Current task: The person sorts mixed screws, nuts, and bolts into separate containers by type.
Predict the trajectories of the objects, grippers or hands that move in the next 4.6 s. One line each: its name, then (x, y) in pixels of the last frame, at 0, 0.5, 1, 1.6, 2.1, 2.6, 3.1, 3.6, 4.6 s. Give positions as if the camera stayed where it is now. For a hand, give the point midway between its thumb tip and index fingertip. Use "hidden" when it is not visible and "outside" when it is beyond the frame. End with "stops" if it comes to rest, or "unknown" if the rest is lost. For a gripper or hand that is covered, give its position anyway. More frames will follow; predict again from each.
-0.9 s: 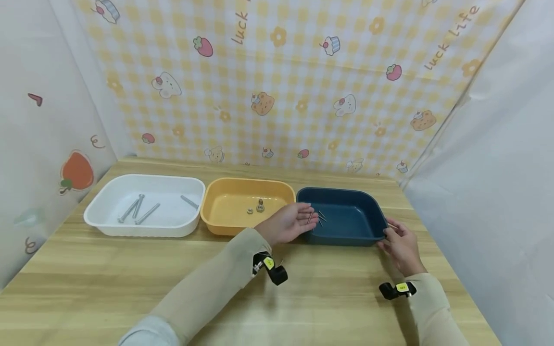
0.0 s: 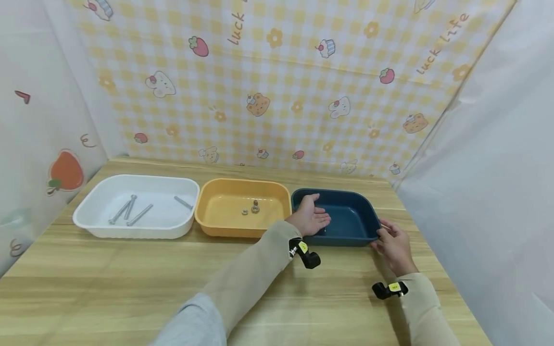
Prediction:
small thin metal screw: (275, 265) (275, 265) (275, 265) (275, 265) hidden hidden hidden (321, 221) hidden
left hand: (319, 203) (320, 202) (325, 210) (297, 251) (277, 267) (273, 266) (299, 250) (323, 209) unknown

